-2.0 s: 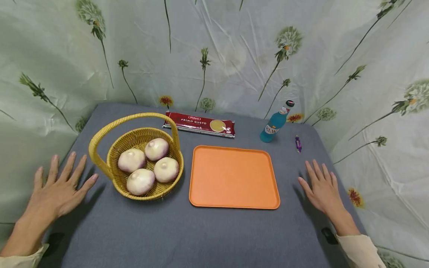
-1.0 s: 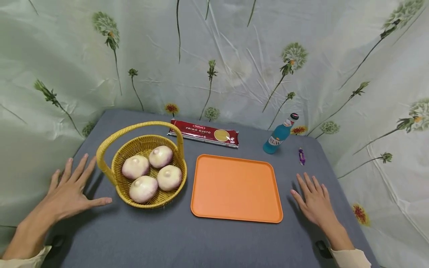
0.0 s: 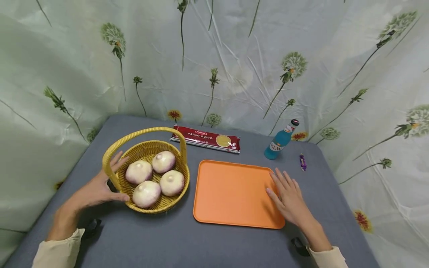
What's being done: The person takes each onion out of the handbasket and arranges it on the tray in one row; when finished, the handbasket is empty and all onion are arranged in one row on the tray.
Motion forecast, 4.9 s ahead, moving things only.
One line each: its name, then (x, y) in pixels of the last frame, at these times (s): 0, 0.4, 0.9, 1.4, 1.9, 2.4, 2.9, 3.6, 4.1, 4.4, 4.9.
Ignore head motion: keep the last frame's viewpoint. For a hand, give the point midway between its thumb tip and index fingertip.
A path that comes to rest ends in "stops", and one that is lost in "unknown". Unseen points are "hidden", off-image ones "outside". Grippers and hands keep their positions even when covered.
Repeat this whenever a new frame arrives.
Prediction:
right hand: (267, 182) (258, 179) (244, 175) (224, 175) (201, 179) (182, 182) (166, 182) (162, 185) stops

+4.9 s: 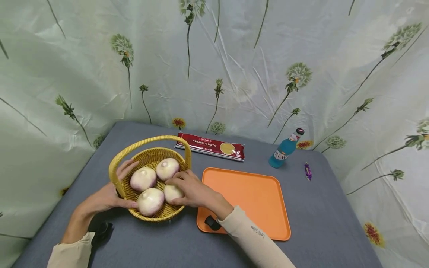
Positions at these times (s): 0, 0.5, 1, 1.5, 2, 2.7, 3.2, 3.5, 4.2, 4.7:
white and purple onion: (174, 193) (174, 192) (175, 190) (184, 187) (202, 188) (231, 184) (245, 189) (254, 192) (265, 196) (269, 196)
right hand: (165, 194) (165, 193) (167, 192) (176, 192) (196, 190) (224, 186) (240, 190) (249, 193) (260, 196) (263, 196)

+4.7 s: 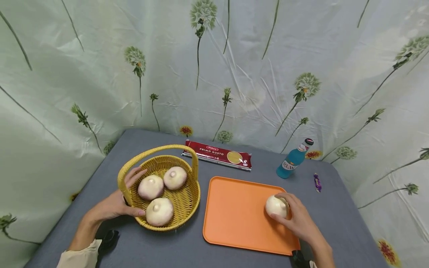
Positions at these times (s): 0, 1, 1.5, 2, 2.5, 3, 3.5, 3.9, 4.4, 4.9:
right hand: (271, 207) (273, 209) (275, 209) (278, 210) (278, 209) (277, 206) (269, 202) (257, 200) (241, 200) (219, 200)

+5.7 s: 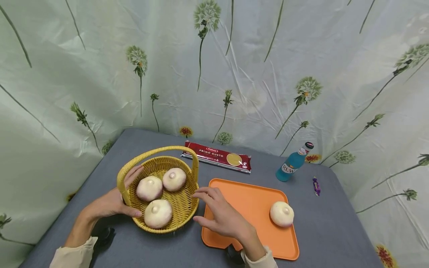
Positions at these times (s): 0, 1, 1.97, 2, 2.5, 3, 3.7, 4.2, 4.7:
white and purple onion: (158, 214) (158, 214) (158, 214) (158, 214) (158, 214) (161, 215) (162, 206) (169, 203) (178, 204)
right hand: (190, 209) (160, 215) (153, 214) (153, 215) (152, 214) (154, 215) (157, 207) (162, 204) (170, 205)

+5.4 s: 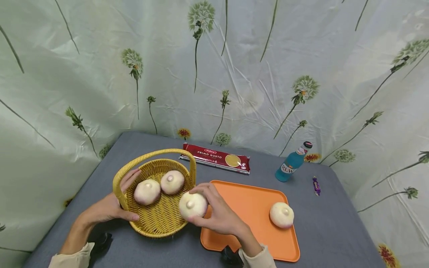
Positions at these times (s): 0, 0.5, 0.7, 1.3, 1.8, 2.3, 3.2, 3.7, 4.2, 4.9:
white and purple onion: (193, 205) (212, 202) (217, 203) (231, 205) (241, 206) (247, 208) (259, 205) (259, 207) (259, 209) (259, 210)
right hand: (186, 208) (206, 204) (210, 204) (223, 205) (233, 206) (240, 208) (253, 204) (253, 206) stops

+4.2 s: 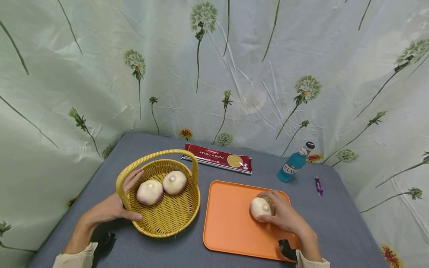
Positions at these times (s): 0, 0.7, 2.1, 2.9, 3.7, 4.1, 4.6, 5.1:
right hand: (255, 209) (256, 209) (257, 211) (245, 204) (218, 202) (201, 203) (179, 202) (164, 196)

